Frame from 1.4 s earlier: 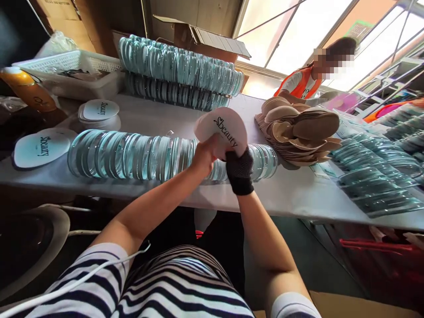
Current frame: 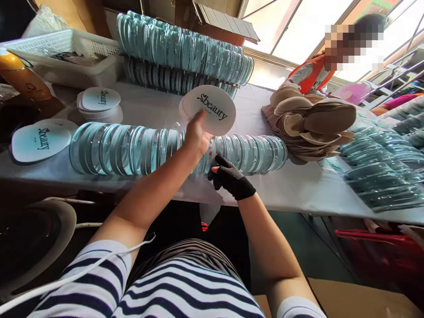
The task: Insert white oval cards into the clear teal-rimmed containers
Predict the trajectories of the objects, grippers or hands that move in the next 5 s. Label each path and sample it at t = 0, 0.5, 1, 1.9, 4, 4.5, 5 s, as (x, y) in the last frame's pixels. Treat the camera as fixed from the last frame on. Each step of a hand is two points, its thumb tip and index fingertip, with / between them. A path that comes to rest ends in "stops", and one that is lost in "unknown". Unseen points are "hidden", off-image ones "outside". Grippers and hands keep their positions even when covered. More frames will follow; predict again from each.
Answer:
stack of white oval cards: (208, 110) (225, 111) (226, 125) (198, 112) hidden (196, 113) (190, 114)
white oval card: hidden hidden (230, 130) (215, 164) hidden hidden hidden
left hand: (206, 108)/(201, 102) (223, 111)/(219, 106) (224, 128)/(224, 128) (192, 111)/(187, 100) unknown
right hand: (212, 168)/(210, 161) (229, 150)/(232, 160) (238, 143)/(238, 129) (224, 161)/(224, 161) (188, 170)/(191, 165) (224, 170)/(223, 170) (216, 166)/(213, 168)

